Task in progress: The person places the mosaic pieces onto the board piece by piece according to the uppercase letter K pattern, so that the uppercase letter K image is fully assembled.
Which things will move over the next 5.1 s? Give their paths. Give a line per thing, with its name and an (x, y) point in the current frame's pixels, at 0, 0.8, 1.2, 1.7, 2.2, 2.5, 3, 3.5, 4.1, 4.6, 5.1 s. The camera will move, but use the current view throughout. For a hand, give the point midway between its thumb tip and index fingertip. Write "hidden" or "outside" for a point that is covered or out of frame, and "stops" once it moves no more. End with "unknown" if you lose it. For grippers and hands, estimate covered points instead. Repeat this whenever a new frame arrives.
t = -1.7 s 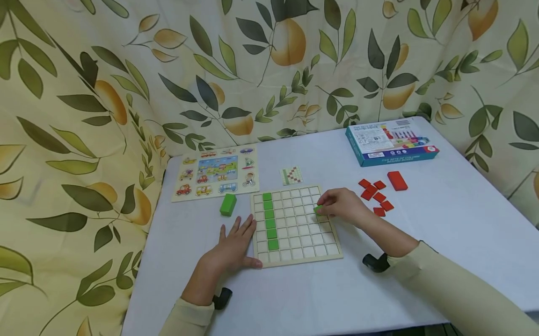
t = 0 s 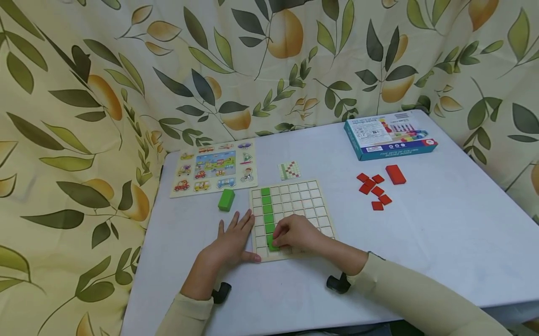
red square tile: (377, 205) (377, 205) (377, 205) (377, 205) (377, 204) (377, 205) (376, 206) (352, 200) (318, 201) (293, 207) (280, 216)
right hand: (283, 242) (283, 248) (291, 236) (364, 203) (385, 205) (385, 205) (384, 205) (363, 198) (328, 200) (304, 205) (291, 213)

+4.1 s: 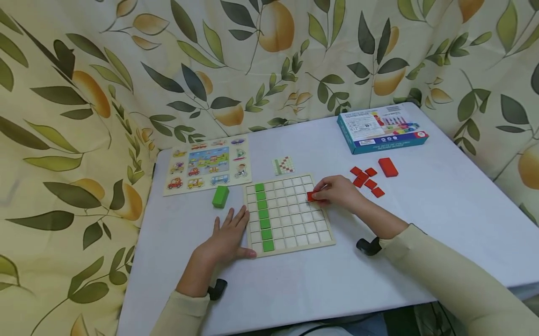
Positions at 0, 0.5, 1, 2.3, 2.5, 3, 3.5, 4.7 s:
red square tile: (312, 196) (287, 202) (274, 211) stops
right hand: (322, 194) (298, 201) (285, 209) (290, 205) (305, 197) (352, 191) (386, 188) (383, 189)

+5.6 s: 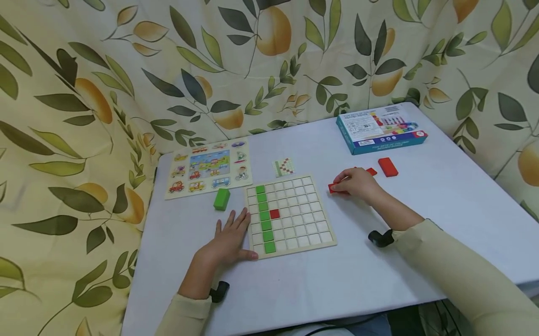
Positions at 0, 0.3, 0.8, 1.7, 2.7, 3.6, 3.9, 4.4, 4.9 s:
red square tile: (333, 188) (319, 188) (299, 193) (281, 202) stops
red square tile: (370, 184) (370, 184) (370, 184) (370, 184) (370, 184) (370, 187) (370, 188) (370, 189) (353, 183)
right hand: (343, 186) (328, 186) (309, 191) (292, 201) (318, 188) (381, 187) (381, 188) (381, 188) (363, 180)

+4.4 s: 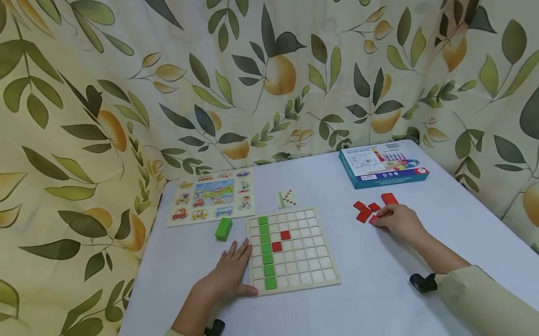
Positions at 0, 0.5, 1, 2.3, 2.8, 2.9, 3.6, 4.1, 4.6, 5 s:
red square tile: (373, 220) (356, 213) (324, 214) (293, 223) stops
right hand: (384, 220) (366, 211) (333, 211) (303, 220) (302, 219) (304, 218) (360, 202) (381, 201) (383, 206) (382, 206)

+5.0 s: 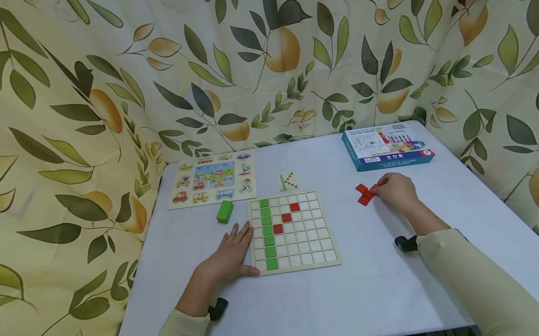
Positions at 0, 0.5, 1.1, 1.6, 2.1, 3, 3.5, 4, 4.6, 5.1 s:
red square tile: (374, 189) (355, 182) (320, 189) (305, 194) stops
red square tile: (361, 189) (361, 189) (361, 189) (361, 189) (361, 189) (360, 189) (360, 189) (359, 187) (341, 197) (324, 211)
right hand: (385, 191) (365, 180) (331, 186) (315, 191) (312, 195) (362, 183) (370, 189) (368, 185) (350, 196) (334, 208)

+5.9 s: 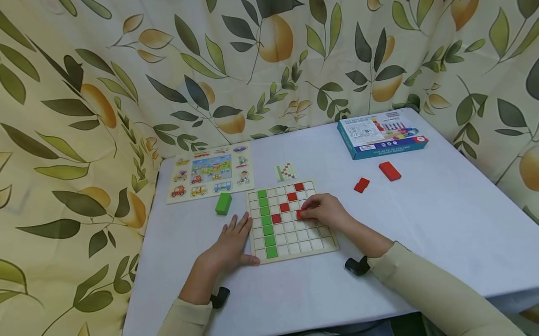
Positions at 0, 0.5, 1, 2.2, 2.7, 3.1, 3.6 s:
red square tile: (301, 215) (292, 223) (287, 226) stops
right hand: (311, 212) (301, 220) (298, 223) (338, 195) (371, 180) stops

